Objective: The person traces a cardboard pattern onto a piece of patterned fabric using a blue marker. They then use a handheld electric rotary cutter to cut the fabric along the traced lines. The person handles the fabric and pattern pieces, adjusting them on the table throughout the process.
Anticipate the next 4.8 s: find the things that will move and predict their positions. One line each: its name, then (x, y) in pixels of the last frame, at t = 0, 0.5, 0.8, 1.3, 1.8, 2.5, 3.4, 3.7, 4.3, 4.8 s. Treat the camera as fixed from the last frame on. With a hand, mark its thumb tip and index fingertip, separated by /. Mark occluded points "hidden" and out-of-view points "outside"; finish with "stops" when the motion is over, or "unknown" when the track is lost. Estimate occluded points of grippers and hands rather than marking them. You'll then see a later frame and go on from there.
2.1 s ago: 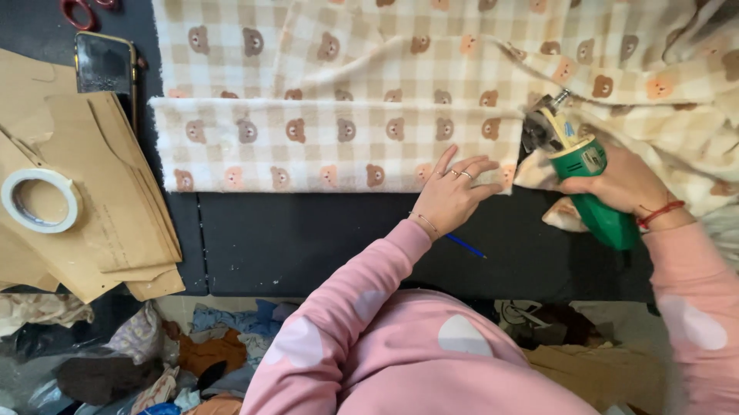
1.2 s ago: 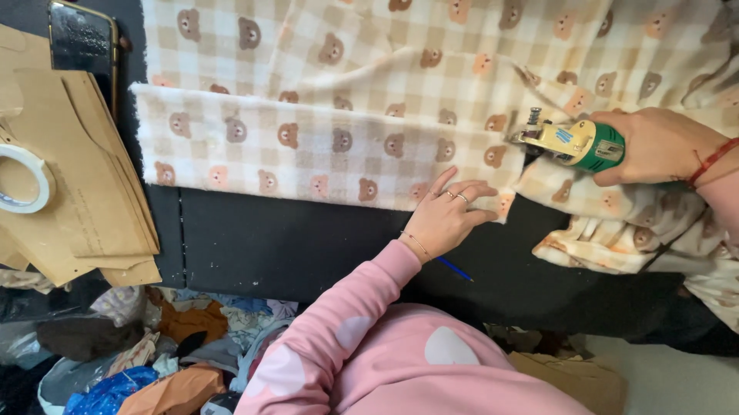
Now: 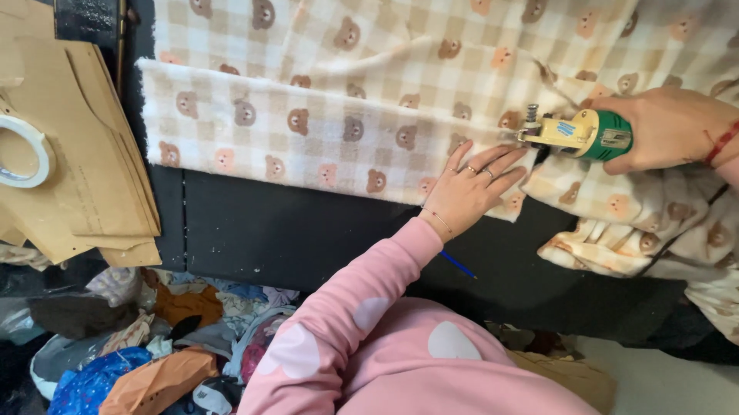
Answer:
green electric rotary cutter: (597, 134) (589, 129) (574, 129) (543, 124) (515, 120) (449, 114) (386, 95) (389, 95) (366, 94) (308, 94)
left hand: (498, 198)/(521, 171) (499, 191)/(521, 170) (499, 193)/(522, 170) (499, 192)/(521, 171) (496, 192)/(520, 171) (491, 195)/(511, 179) (308, 160)/(314, 141) (302, 160)/(305, 140) (296, 164)/(301, 143) (296, 163)/(298, 142)
right hand: (613, 174)/(593, 111) (608, 166)/(589, 105) (590, 169)/(569, 112) (560, 163)/(550, 115) (531, 158)/(521, 107) (465, 149)/(457, 102) (394, 143)/(376, 78) (399, 138)/(389, 78) (377, 136)/(365, 74) (321, 132)/(310, 79)

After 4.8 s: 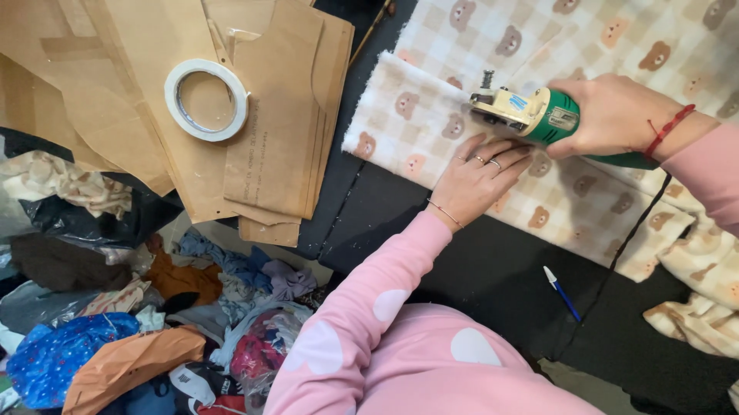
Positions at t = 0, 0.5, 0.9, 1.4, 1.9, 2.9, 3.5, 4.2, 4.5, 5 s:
green electric rotary cutter: (547, 115) (558, 82) (534, 83) (527, 93) (508, 102) (447, 86) (601, 163) (721, 318) (727, 299) (728, 284)
left hand: (508, 175)/(528, 158) (501, 181)/(522, 158) (498, 178)/(516, 159) (485, 181)/(500, 172) (426, 147)/(426, 127) (423, 147)/(423, 130) (423, 147)/(425, 132) (616, 290)/(629, 278) (617, 295)/(646, 275) (625, 300)/(656, 272)
right hand: (554, 155)/(547, 102) (575, 118)/(546, 55) (552, 117)/(534, 70) (541, 130)/(519, 73) (522, 142)/(514, 90) (448, 126)/(455, 82) (556, 199)/(583, 148) (711, 351)/(723, 305) (721, 332)/(730, 283) (722, 322)/(723, 272)

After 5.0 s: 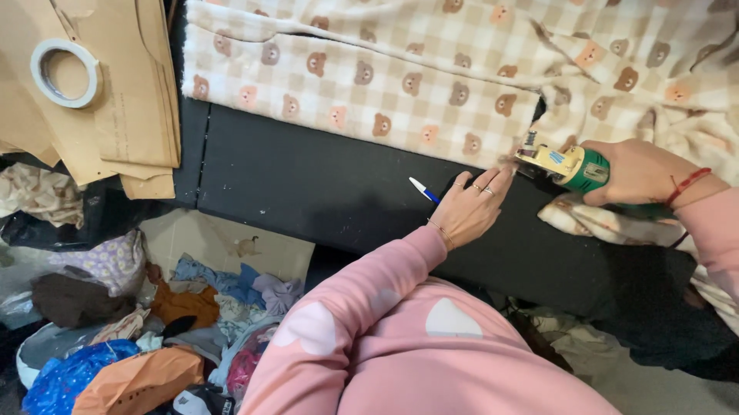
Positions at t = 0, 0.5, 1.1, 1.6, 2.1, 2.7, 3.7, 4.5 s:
green electric rotary cutter: (582, 168) (570, 161) (566, 161) (552, 156) (553, 156) (566, 156) (514, 140) (496, 129)
left hand: (499, 210)/(510, 174) (499, 208)/(509, 174) (499, 209)/(510, 175) (494, 211)/(508, 178) (491, 213)/(508, 175) (489, 213)/(508, 175) (481, 211)/(503, 181) (476, 215)/(501, 177)
right hand: (585, 204)/(579, 159) (577, 196)/(561, 150) (571, 195)/(561, 150) (559, 190)/(546, 141) (562, 188)/(550, 144) (567, 189)/(560, 143) (524, 172)/(514, 123) (513, 158)/(493, 120)

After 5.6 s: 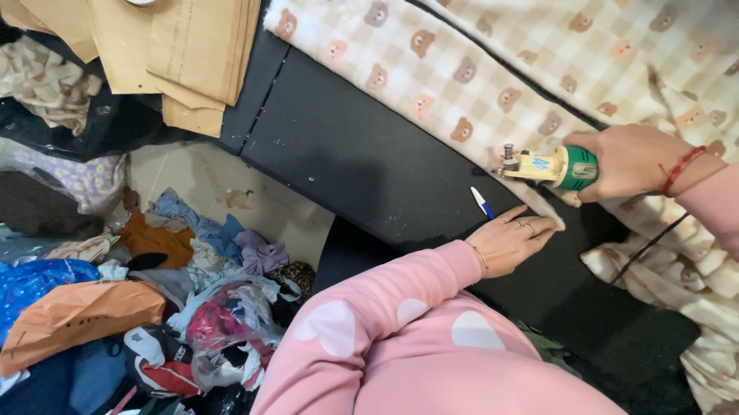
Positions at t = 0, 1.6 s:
green electric rotary cutter: (569, 167) (472, 98)
thin fabric scrap: (535, 202) outside
left hand: (524, 247)/(556, 230) outside
right hand: (579, 201)/(567, 157) (453, 125)/(456, 108)

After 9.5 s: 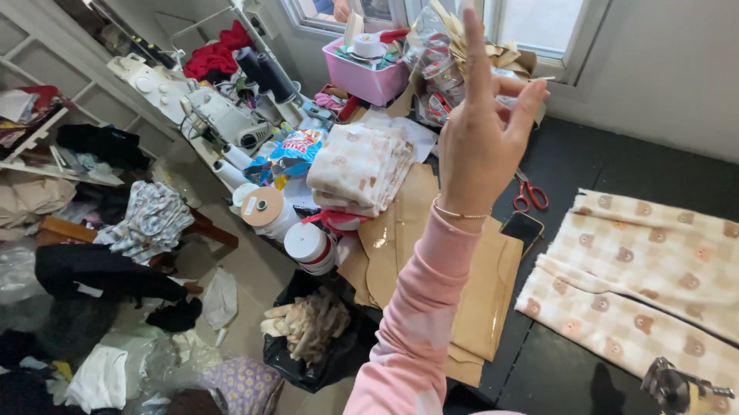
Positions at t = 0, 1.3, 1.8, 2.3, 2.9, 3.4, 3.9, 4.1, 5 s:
folded bear-print fabric piece: (635, 329) (635, 329) (635, 329) (635, 329) outside outside (695, 396) (685, 392) (677, 393)
left hand: (549, 98)/(466, 35) (602, 406)/(610, 399) (601, 403)/(612, 375) (544, 327)/(544, 305) outside outside (587, 413)/(590, 401) (586, 409)/(587, 399) (579, 406)/(584, 404)

